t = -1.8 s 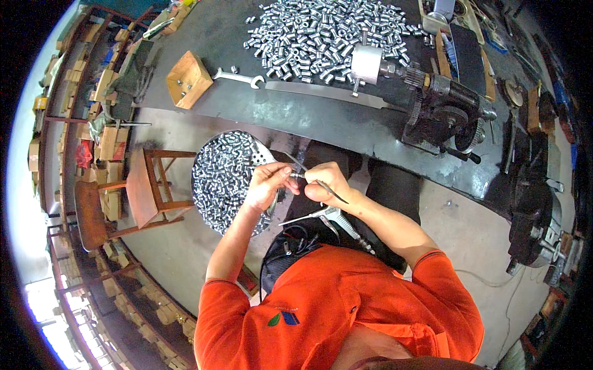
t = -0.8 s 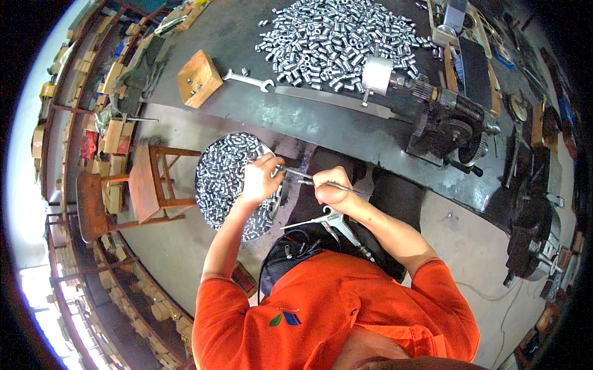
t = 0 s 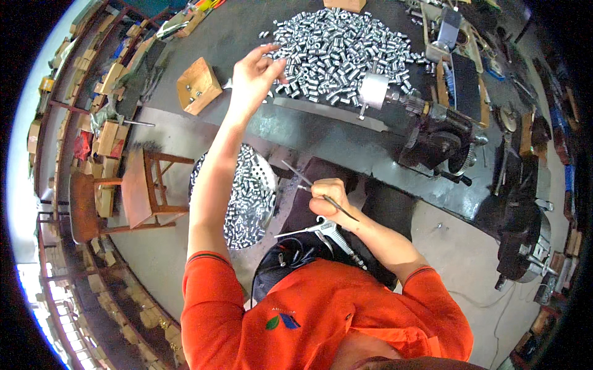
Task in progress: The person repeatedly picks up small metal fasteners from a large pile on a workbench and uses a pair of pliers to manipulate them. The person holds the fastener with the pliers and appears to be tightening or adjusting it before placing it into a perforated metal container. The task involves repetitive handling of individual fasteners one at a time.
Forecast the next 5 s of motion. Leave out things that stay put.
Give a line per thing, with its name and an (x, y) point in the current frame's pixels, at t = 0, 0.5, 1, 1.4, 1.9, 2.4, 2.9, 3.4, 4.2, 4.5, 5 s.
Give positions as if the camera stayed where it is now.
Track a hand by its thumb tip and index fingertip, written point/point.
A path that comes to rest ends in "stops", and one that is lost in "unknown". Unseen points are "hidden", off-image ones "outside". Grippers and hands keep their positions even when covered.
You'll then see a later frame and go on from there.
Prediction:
small silver fastener: hidden hidden hidden (284, 186) (294, 188) (271, 173) (270, 177) (262, 161) hidden hidden hidden
left hand: (280, 65)/(279, 53) (253, 187)/(249, 187) (254, 185)/(254, 180) (281, 191)/(284, 181) (289, 192)/(292, 186) (274, 181)/(274, 172) (271, 182)/(273, 174) (265, 165)/(264, 156) (253, 119)/(251, 110) (251, 182)/(250, 177) (262, 177)/(261, 170)

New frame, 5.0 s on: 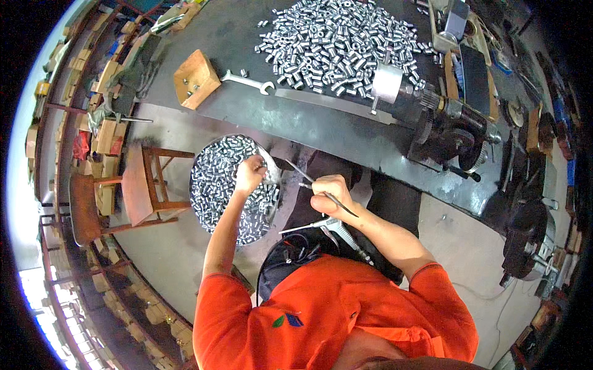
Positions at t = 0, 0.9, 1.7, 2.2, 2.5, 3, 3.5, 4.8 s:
small silver fastener: (262, 165) (297, 182) (274, 171) (283, 176) (266, 157) hidden hidden hidden
left hand: (265, 170)/(264, 163) (296, 190)/(301, 179) (275, 175)/(275, 167) (286, 181)/(286, 169) (267, 161)/(265, 154) (303, 38)/(296, 25) (253, 168)/(253, 162) (276, 169)/(286, 172)

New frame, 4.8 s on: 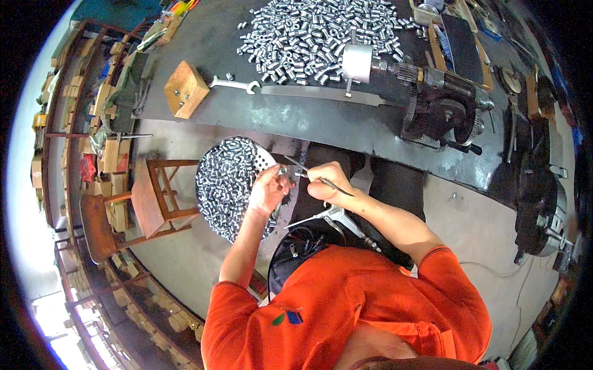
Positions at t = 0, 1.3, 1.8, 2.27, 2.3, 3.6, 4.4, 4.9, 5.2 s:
small silver fastener: (284, 170) (270, 165) (272, 152) hidden hidden hidden hidden hidden hidden
small silver fastener: hidden hidden hidden hidden hidden (282, 178) (297, 176) (295, 170) (268, 165)
left hand: (273, 167)/(282, 168) (274, 169)/(272, 161) (279, 156)/(278, 146) (247, 44)/(244, 33) (245, 59)/(241, 47) (273, 175)/(279, 172) (288, 176)/(292, 169) (296, 173)/(297, 165) (270, 170)/(269, 163)
right hand: (312, 187)/(324, 184) (316, 192)/(330, 187) (315, 201)/(331, 192) (316, 188)/(331, 183) (316, 188)/(331, 183) (311, 193)/(325, 187) (309, 187)/(322, 186) (310, 185)/(325, 182) (312, 193)/(330, 187)

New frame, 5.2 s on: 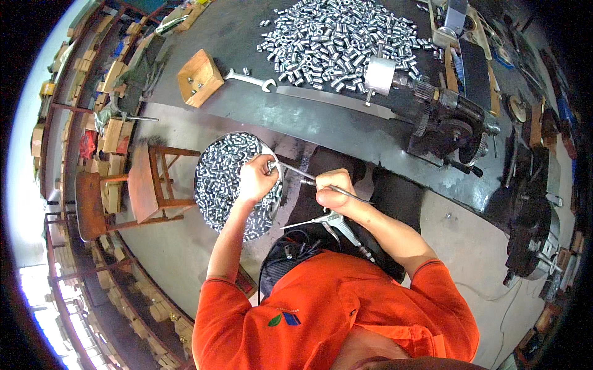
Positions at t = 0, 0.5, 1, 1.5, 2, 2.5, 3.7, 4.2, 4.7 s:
small silver fastener: (272, 165) (297, 176) (299, 81) hidden hidden hidden hidden hidden hidden
small silver fastener: hidden hidden hidden hidden hidden (268, 170) (294, 174) (275, 167) (274, 146)
left hand: (274, 170)/(273, 163) (297, 179)/(298, 168) (299, 90)/(295, 79) (244, 147)/(244, 138) (265, 173)/(260, 173) (270, 175)/(268, 170) (297, 179)/(298, 171) (277, 172)/(277, 163) (278, 152)/(277, 141)

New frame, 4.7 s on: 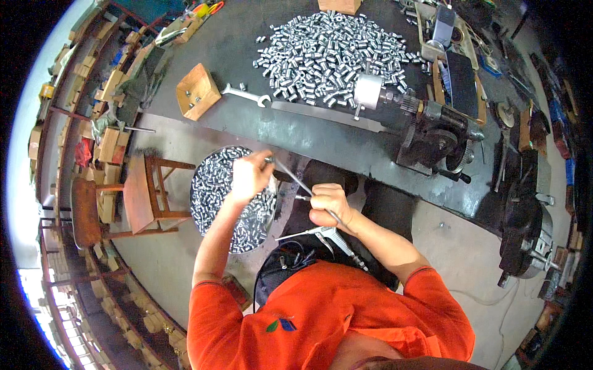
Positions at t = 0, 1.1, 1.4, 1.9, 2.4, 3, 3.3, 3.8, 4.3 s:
small silver fastener: hidden hidden hidden (287, 191) (296, 186) (266, 177) (275, 184) (259, 162) (319, 37)
left hand: (273, 164)/(272, 154) (259, 185)/(253, 186) (262, 183)/(256, 184) (280, 185)/(287, 189) (295, 189)/(298, 183) (269, 181)/(268, 174) (280, 186)/(280, 178) (264, 165)/(261, 159) (326, 46)/(320, 38)

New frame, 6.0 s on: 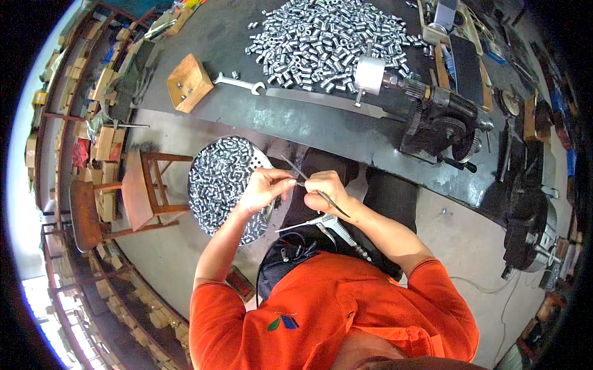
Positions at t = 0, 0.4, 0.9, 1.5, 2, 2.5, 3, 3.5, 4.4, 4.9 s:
small silver fastener: (295, 182) (277, 168) (273, 168) (247, 145) hidden hidden hidden hidden hidden hidden
small silver fastener: hidden hidden hidden hidden hidden hidden hidden (277, 180) (297, 180) (266, 170)
left hand: (293, 183)/(294, 182) (280, 175)/(280, 166) (272, 173)/(271, 164) (253, 148)/(251, 141) (289, 64)/(289, 54) (243, 186)/(243, 181) (259, 174)/(254, 174) (266, 174)/(280, 175) (292, 180)/(296, 175) (267, 175)/(267, 167)

